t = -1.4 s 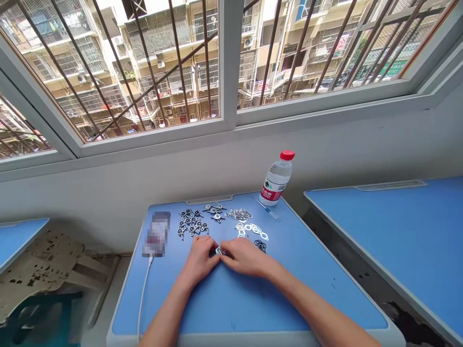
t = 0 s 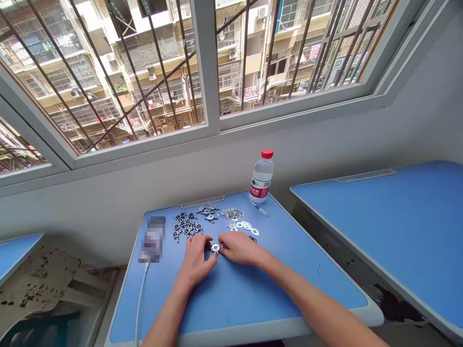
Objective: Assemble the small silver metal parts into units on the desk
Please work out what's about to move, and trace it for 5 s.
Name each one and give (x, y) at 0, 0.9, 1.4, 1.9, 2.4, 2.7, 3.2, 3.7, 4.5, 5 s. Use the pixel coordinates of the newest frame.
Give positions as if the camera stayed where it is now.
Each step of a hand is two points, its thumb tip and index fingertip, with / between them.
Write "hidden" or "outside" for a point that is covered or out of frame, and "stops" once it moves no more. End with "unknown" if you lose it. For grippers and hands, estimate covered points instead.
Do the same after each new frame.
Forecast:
silver metal valve assembly: (215, 247) (215, 248) (215, 248) (216, 249) (216, 238) (212, 227) (209, 225) stops
silver metal valve body with side stems: hidden hidden hidden hidden hidden hidden hidden hidden (205, 243) (213, 251)
left hand: (212, 253)/(215, 245) (212, 252)/(212, 253) (209, 251)/(211, 255) (211, 252)/(211, 257) (203, 243)/(206, 244) (201, 242)/(205, 235) (202, 243)/(206, 241) (197, 243)/(203, 239) (203, 248)/(208, 238) (207, 255)/(218, 248)
right hand: (225, 249)/(222, 250) (223, 248)/(222, 249) (216, 257)/(219, 247) (222, 251)/(218, 248) (223, 235)/(222, 239) (219, 227)/(218, 229) (214, 229)/(216, 231) (217, 233)/(218, 236) (234, 216)/(235, 222) (243, 211)/(245, 218)

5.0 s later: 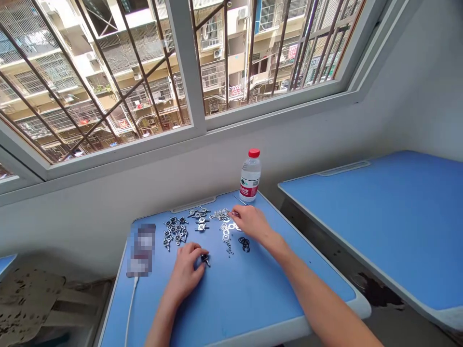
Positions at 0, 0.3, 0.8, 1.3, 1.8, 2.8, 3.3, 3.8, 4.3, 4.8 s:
silver metal valve body with side stems: (205, 258) (211, 264) (214, 267) stops
left hand: (199, 263)/(210, 254) (212, 265)/(216, 263) (218, 269)/(217, 265) (216, 271)/(217, 268) (216, 271)/(217, 268) (213, 271)/(212, 270) stops
right hand: (233, 213)/(235, 220) (239, 217)/(240, 223) (241, 224)/(238, 228) (235, 233)/(228, 232) (226, 231)/(223, 232) (246, 238)/(242, 236) (248, 235)/(245, 238) (234, 230)/(230, 232) (236, 226)/(234, 230) (226, 216)/(224, 217)

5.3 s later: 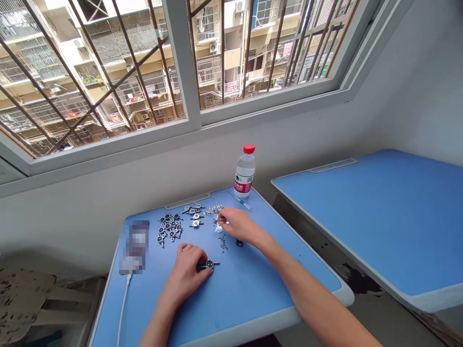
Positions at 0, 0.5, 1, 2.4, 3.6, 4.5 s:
small silver lever piece: (219, 219) (210, 259) (207, 261) (210, 263) stops
left hand: (207, 268)/(205, 267) (204, 268)/(202, 269) (204, 267)/(203, 269) (201, 264)/(203, 265) (195, 260)/(202, 262) (197, 259)/(200, 262)
right hand: (222, 221)/(221, 223) (218, 255)/(217, 262) (212, 260)/(217, 265) (234, 221)/(231, 224) (224, 229)/(225, 230) (247, 241)/(245, 243)

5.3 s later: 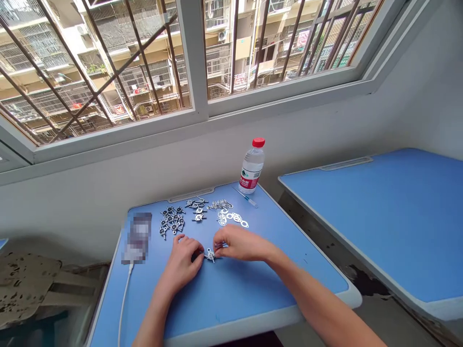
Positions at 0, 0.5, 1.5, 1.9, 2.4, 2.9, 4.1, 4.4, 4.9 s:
flat silver ring plate: hidden hidden hidden hidden hidden (221, 220) (209, 246) (210, 253) (210, 255)
left hand: (200, 254)/(204, 257) (201, 254)/(205, 258) (201, 254)/(207, 256) (199, 249)/(204, 252) (198, 247)/(203, 251) (198, 247)/(202, 249) (200, 243)/(199, 253) (202, 248)/(207, 250) (204, 252)/(212, 254)
right hand: (218, 255)/(218, 260) (217, 260)/(217, 266) (223, 237)/(223, 243) (238, 217)/(237, 223) (222, 225)/(223, 222) (221, 222)/(225, 226) (212, 246)/(210, 251) (221, 256)/(219, 260) (220, 259)/(221, 265)

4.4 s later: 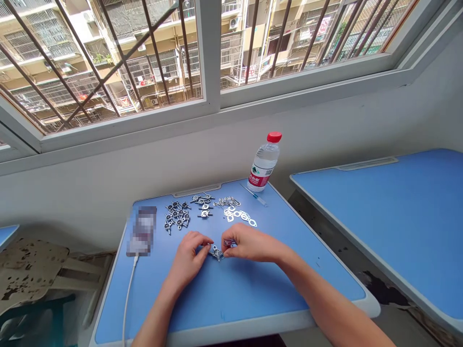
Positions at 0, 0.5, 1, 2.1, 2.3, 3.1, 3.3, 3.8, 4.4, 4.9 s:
silver metal valve body with side stems: (216, 253) (217, 253) (217, 253) (218, 257) (218, 258) (220, 260) stops
small thin screwdriver: hidden hidden hidden hidden hidden (241, 228) (240, 231) (235, 240) (229, 251) (225, 262)
small silver lever piece: (218, 256) (218, 257) (218, 256) (218, 261) (219, 261) (221, 264) stops
left hand: (208, 245)/(214, 247) (210, 249)/(218, 252) (210, 253)/(219, 251) (214, 258)/(217, 254) (214, 258)/(216, 254) (214, 254)/(219, 253) (214, 253)/(219, 253) (214, 253)/(219, 255) (214, 256)/(218, 257) (213, 257)/(217, 259)
right hand: (228, 254)/(226, 258) (226, 257)/(227, 263) (224, 244)/(225, 252) (232, 251)/(233, 260) (232, 251)/(234, 261) (246, 229)/(248, 236) (245, 230)/(248, 238) (241, 238)/(246, 245) (233, 246)/(228, 257) (242, 254)/(234, 265)

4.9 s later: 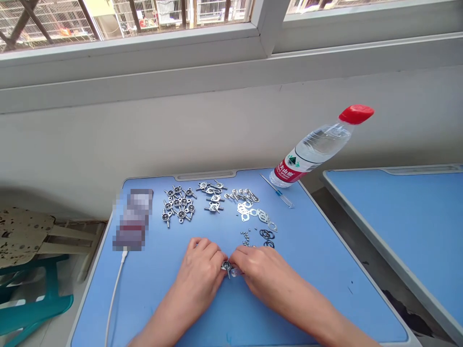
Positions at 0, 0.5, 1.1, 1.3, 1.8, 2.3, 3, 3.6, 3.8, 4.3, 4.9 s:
small thin screwdriver: (235, 271) (241, 265) (242, 263) (237, 265) (235, 267) (236, 266) (237, 263) (234, 259) (246, 241) (247, 249) (241, 254)
right hand: (258, 265)/(246, 277) (249, 263)/(243, 272) (246, 260)/(241, 269) (245, 261)/(242, 273) (258, 265)/(245, 275) (255, 264)/(245, 275) (246, 259)/(246, 274) (238, 257)/(242, 270) (241, 244)/(242, 252) (240, 249)/(244, 265) (233, 255)/(237, 269)

